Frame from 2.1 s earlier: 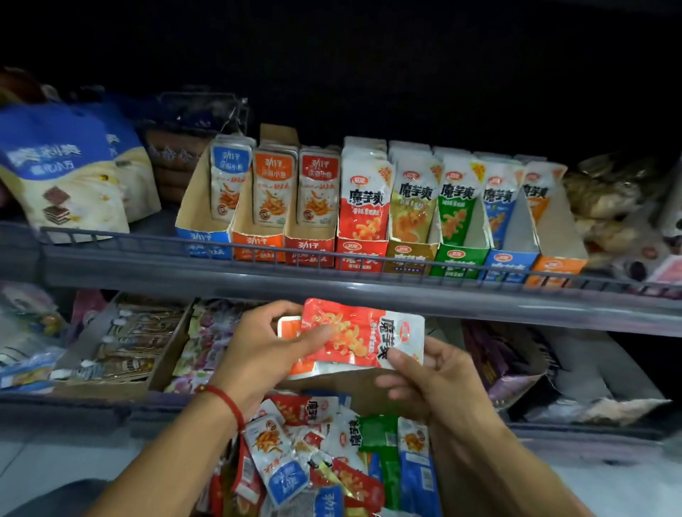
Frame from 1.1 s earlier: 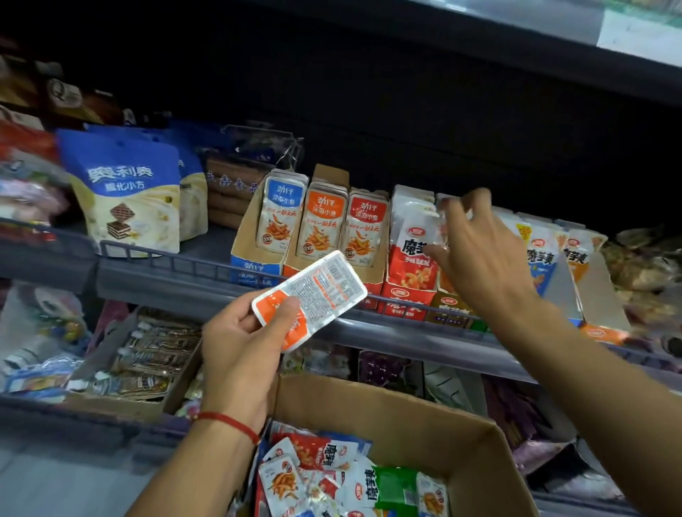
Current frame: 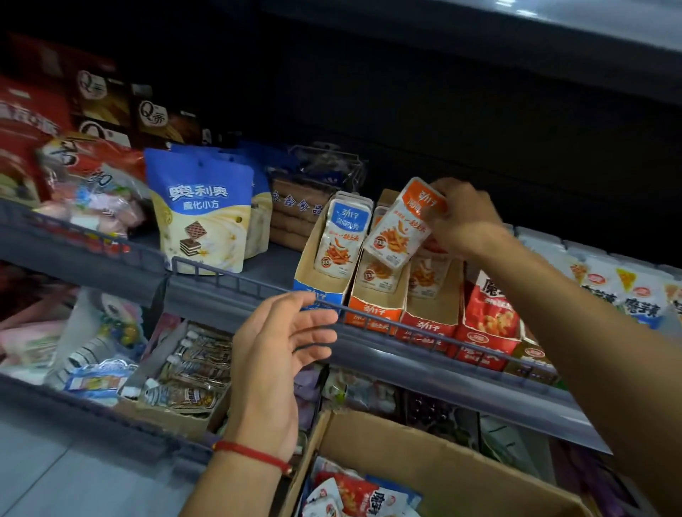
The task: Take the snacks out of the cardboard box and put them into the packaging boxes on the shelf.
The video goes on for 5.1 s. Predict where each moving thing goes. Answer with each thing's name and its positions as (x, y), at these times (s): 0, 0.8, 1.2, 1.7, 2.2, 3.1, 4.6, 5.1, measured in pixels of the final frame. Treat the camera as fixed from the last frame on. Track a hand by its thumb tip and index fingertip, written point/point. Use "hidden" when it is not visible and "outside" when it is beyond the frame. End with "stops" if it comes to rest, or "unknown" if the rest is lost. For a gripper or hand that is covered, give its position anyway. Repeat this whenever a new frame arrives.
orange fish snack packet: (403, 223) (384, 256) stops
blue fish snack packet: outside outside outside outside outside (496, 516) outside outside
blue fish snack packet: hidden hidden hidden hidden hidden outside (564, 507) (560, 486)
red konjac snack packet: hidden hidden hidden hidden outside outside (508, 445) (552, 287)
left hand: (299, 297)/(317, 297) (309, 313)/(320, 307) (360, 413)/(367, 403) (367, 448)/(380, 440) (361, 448)/(371, 439) (469, 497)/(462, 466) (492, 395)/(497, 385) (552, 240)/(552, 235)
right hand: (424, 206)/(422, 192) (394, 234)/(404, 212) (363, 423)/(363, 427) outside outside outside (633, 502)/(625, 487) (610, 479)/(608, 464)

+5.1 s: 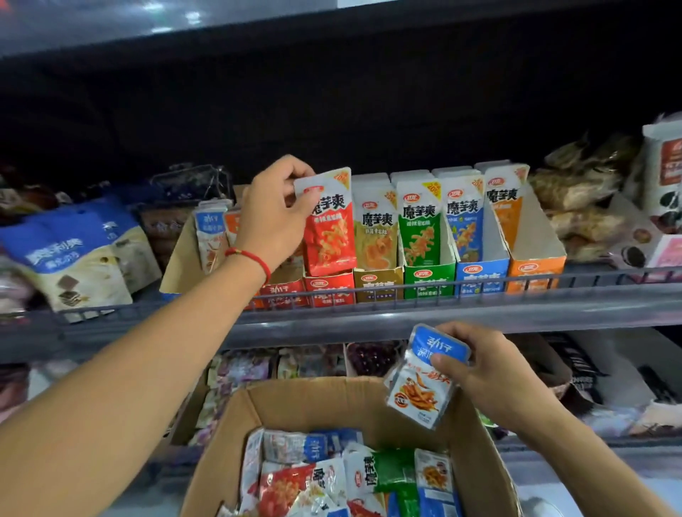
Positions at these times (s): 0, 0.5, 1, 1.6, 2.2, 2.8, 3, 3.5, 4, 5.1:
blue fish snack packet: (427, 376) (427, 373) (424, 373) (403, 366) (292, 340) (192, 218) (201, 237) (212, 250) (203, 248) (203, 248)
blue fish snack packet: (396, 375) (394, 373) (391, 372) (363, 368) hidden hidden hidden hidden hidden hidden
red konjac snack packet: (326, 222) (323, 233) (323, 238) (317, 244) stops
blue fish snack packet: outside outside outside outside outside outside outside outside outside (340, 489)
left hand: (317, 185)/(313, 181) (314, 205)/(311, 203) (317, 216)/(313, 210) (304, 257)/(282, 243) (284, 365)/(286, 342) (146, 296)/(127, 283) (138, 298)/(121, 282) (143, 301)/(129, 282) (229, 367)/(232, 354) (291, 434)/(300, 420)
right hand: (433, 355)/(430, 344) (430, 351)/(429, 342) (426, 351)/(427, 341) (415, 346)/(415, 340) (301, 333)/(301, 309) (190, 197)/(187, 175) (195, 218)/(186, 201) (207, 235)/(203, 208) (250, 378)/(243, 379) (350, 495)/(335, 469)

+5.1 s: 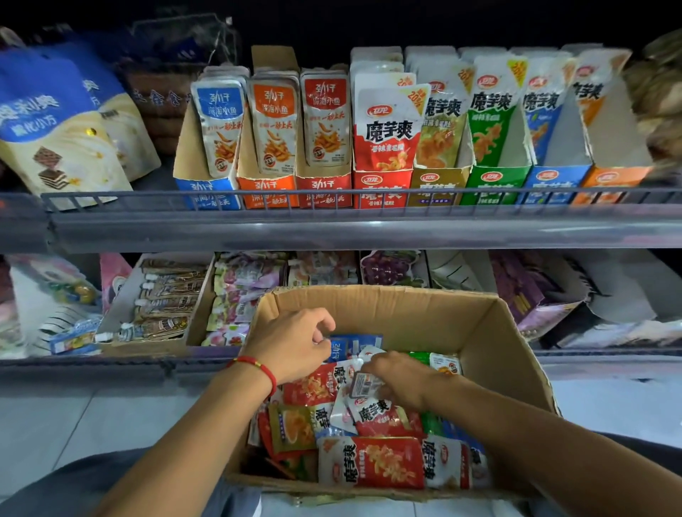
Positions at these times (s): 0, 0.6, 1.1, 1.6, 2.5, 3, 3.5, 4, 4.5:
blue fish snack packet: (368, 384) (466, 300) (418, 299) (353, 270) (211, 131) stops
red konjac snack packet: (378, 414) (393, 329) (392, 313) (312, 270) (168, 206) (239, 201) (422, 98) (408, 118) (390, 125)
olive-yellow konjac snack packet: hidden hidden hidden hidden (120, 201) (191, 187) (306, 218) stops
left hand: (329, 336)/(336, 324) (411, 340)/(408, 322) (394, 294)/(410, 302) (321, 276)/(320, 254) (149, 192)/(140, 186) (226, 195)/(208, 182) (304, 214)/(306, 199) (300, 208)/(302, 195) (299, 204)/(302, 193)
right hand: (375, 389)/(359, 367) (446, 292)/(436, 286) (448, 307)/(419, 294) (384, 249)/(387, 225) (212, 99)/(212, 84) (218, 152)/(229, 118) (447, 80)/(475, 55) (425, 101)/(434, 79) (401, 111)/(394, 91)

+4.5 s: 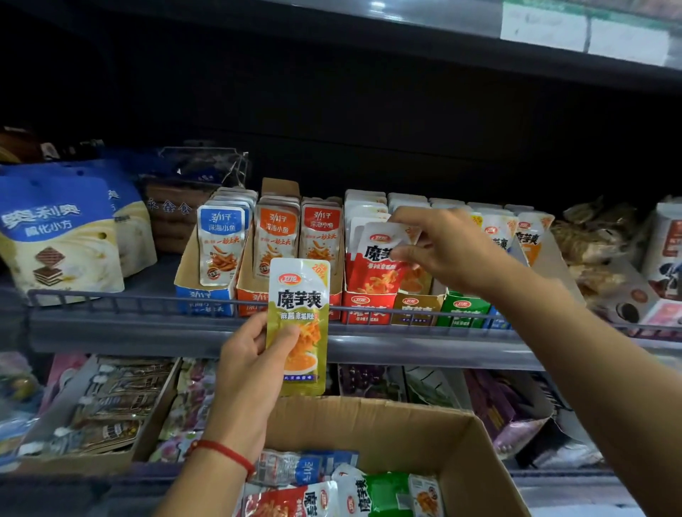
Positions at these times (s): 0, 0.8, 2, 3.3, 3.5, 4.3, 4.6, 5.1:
olive-yellow konjac snack packet: (298, 326) (364, 364) (414, 253) stops
green konjac snack packet: hidden hidden hidden (379, 494) (376, 492) (433, 426) (408, 433) (463, 428)
blue konjac snack packet: hidden hidden hidden hidden hidden (408, 435) (378, 412) (402, 397)
red fish snack packet: hidden hidden hidden hidden hidden hidden outside (393, 490)
left hand: (295, 323)/(299, 313) (385, 389)/(371, 354) (425, 242)/(422, 228) outside outside (420, 442)/(406, 450) (412, 444)/(418, 440) (421, 449)/(427, 441)
right hand: (389, 252)/(384, 236) (396, 407)/(400, 394) (510, 338)/(510, 332) outside outside (428, 453)/(446, 448) (416, 471)/(408, 447) (475, 412)/(484, 386)

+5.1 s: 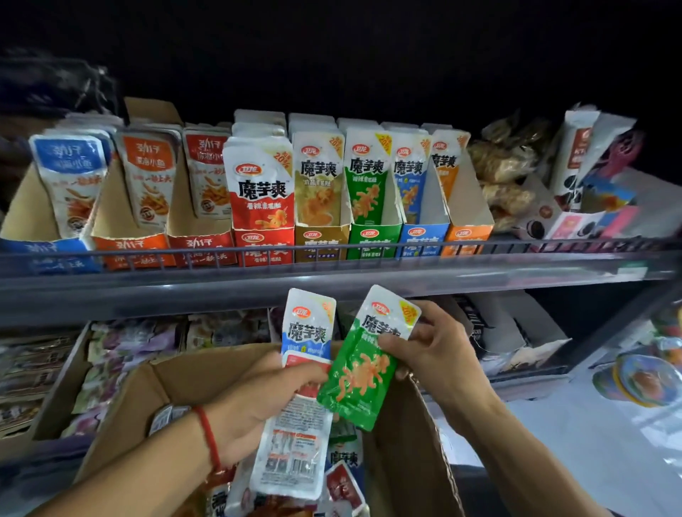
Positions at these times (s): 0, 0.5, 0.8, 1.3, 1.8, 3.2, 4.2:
green konjac snack packet: (370, 357) (400, 140) (367, 175) (369, 180) stops
blue konjac snack packet: (307, 336) (296, 286) (291, 278) (309, 281) (336, 246) (421, 183) (411, 180)
red fish snack packet: (295, 426) (287, 361) (281, 354) (289, 362) (363, 324) (471, 261) (176, 152)
left hand: (326, 383)/(332, 375) (306, 323)/(290, 291) (294, 312)/(275, 280) (294, 321)/(287, 294) (355, 233)/(356, 228) (441, 148)/(439, 137) (145, 96)/(155, 96)
right hand: (381, 340)/(392, 315) (415, 124)/(429, 112) (378, 162)/(386, 149) (361, 211)/(369, 200) (372, 318)/(371, 303) (495, 253)/(493, 248) (302, 281)/(288, 262)

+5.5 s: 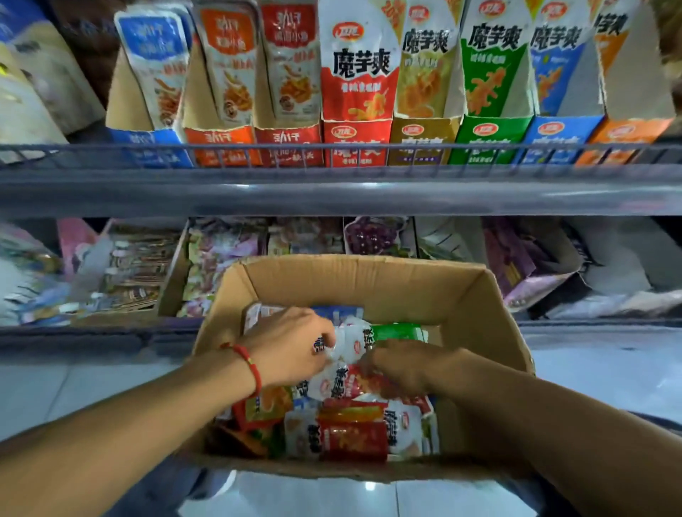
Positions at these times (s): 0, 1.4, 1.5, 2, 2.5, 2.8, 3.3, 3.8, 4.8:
red konjac snack packet: (352, 382) (377, 326) (379, 326) (401, 348) (437, 324) (478, 319) (460, 319) (468, 284) (444, 30)
red fish snack packet: hidden (416, 382) (409, 389) (396, 408) (379, 373) (367, 359) (376, 352) (346, 332) (333, 191)
blue konjac snack packet: hidden hidden hidden (367, 278) (373, 279) (395, 280) (425, 272) (389, 269) (382, 206)
red konjac snack packet: hidden (386, 269) (393, 272) (404, 282) (397, 283) (417, 322) (441, 338) (449, 310) (426, 59)
left hand: (328, 349)/(336, 344) (374, 334)/(375, 334) (375, 338)/(373, 331) (388, 364)/(376, 324) (375, 351)/(376, 317) (370, 330)/(381, 305) (376, 320)/(392, 305) (349, 302)/(367, 294) (310, 178)/(315, 182)
right hand: (379, 388)/(366, 373) (397, 321)/(385, 331) (396, 322)/(381, 334) (395, 357)/(381, 351) (444, 343)/(444, 327) (501, 340)/(490, 310) (470, 315)/(466, 303) (493, 269)/(492, 267) (454, 43)/outside

